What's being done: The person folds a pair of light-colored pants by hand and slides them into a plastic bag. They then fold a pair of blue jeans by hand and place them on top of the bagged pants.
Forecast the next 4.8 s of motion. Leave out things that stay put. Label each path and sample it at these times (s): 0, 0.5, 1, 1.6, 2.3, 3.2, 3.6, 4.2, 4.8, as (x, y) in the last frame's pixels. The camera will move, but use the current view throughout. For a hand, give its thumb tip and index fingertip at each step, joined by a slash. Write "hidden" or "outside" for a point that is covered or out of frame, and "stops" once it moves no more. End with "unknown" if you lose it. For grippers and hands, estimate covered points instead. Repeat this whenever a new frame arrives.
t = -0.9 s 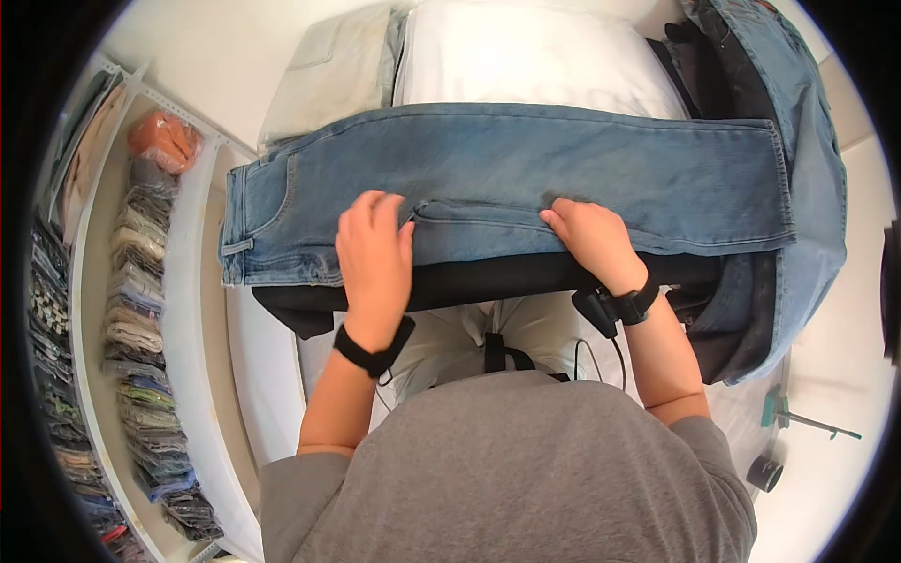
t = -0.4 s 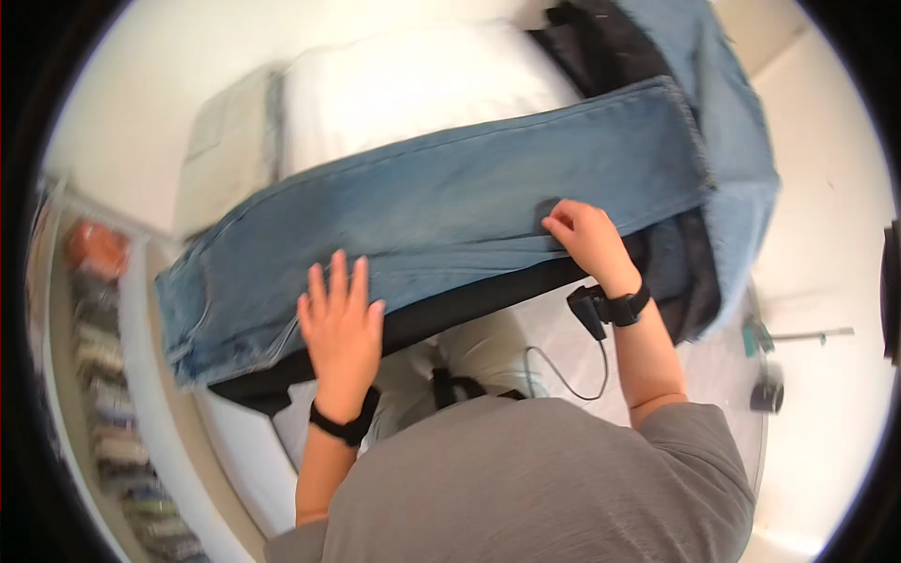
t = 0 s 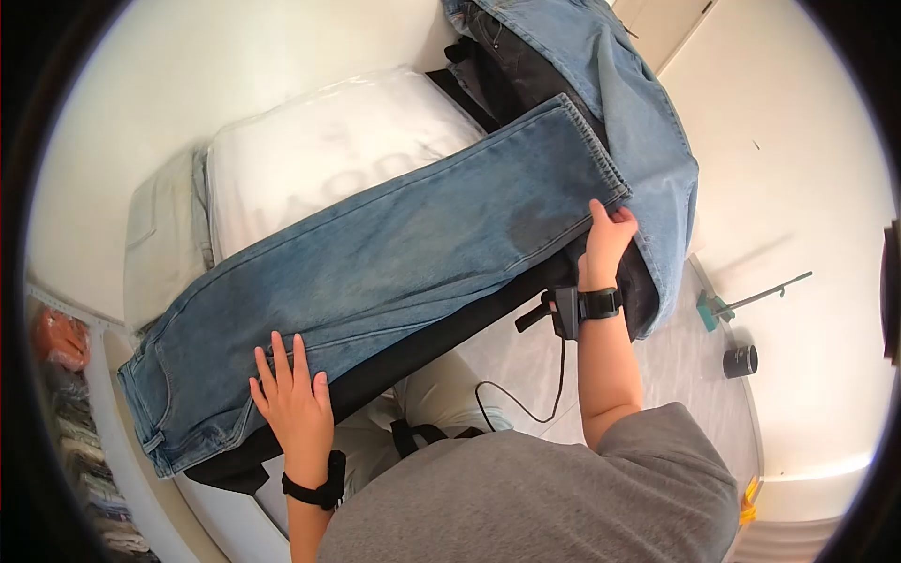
blue jeans with red tag: (387, 274) (351, 288) (298, 315) (305, 317) (276, 326) (256, 343) (266, 331) (359, 260) (356, 281)
right hand: (592, 200)/(617, 205) (585, 131)/(575, 126) (341, 352)/(314, 304) (405, 343)/(367, 298) (330, 378)/(294, 343) (315, 388)/(287, 365) (312, 386)/(290, 361) (314, 386)/(303, 364) (461, 228)/(474, 205)

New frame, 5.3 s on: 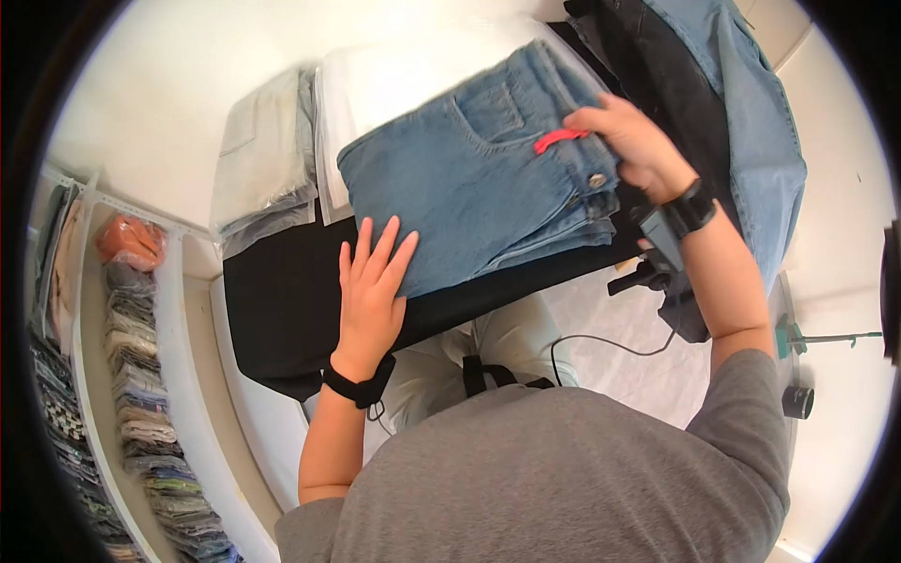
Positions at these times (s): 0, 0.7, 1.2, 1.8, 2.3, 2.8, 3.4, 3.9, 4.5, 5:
blue jeans with red tag: (476, 180) (473, 193) (456, 235) (452, 242) (517, 213) (534, 213) (524, 224) (631, 224) (684, 227) (700, 243)
translucent plastic bag with lettering: (429, 77) (429, 77) (429, 77) (429, 77) (429, 77) (429, 77) (429, 77) (454, 102) (474, 119) (476, 133)
left hand: (386, 287)/(412, 234) (377, 253)/(356, 212) (356, 294)/(352, 267) (344, 296)/(360, 274) (530, 358)/(531, 232) (565, 322)/(567, 221) (561, 336)/(556, 241) (333, 223)/(327, 211) (488, 348)/(509, 325) (345, 132)/(340, 109)
right hand: (567, 118)/(555, 113) (559, 164)/(552, 175) (565, 206)/(548, 205) (494, 287)/(476, 252) (510, 286)/(501, 250) (613, 214)/(601, 217) (573, 246)/(555, 219) (667, 270)/(652, 245) (714, 272)/(701, 252) (723, 292)/(712, 267)

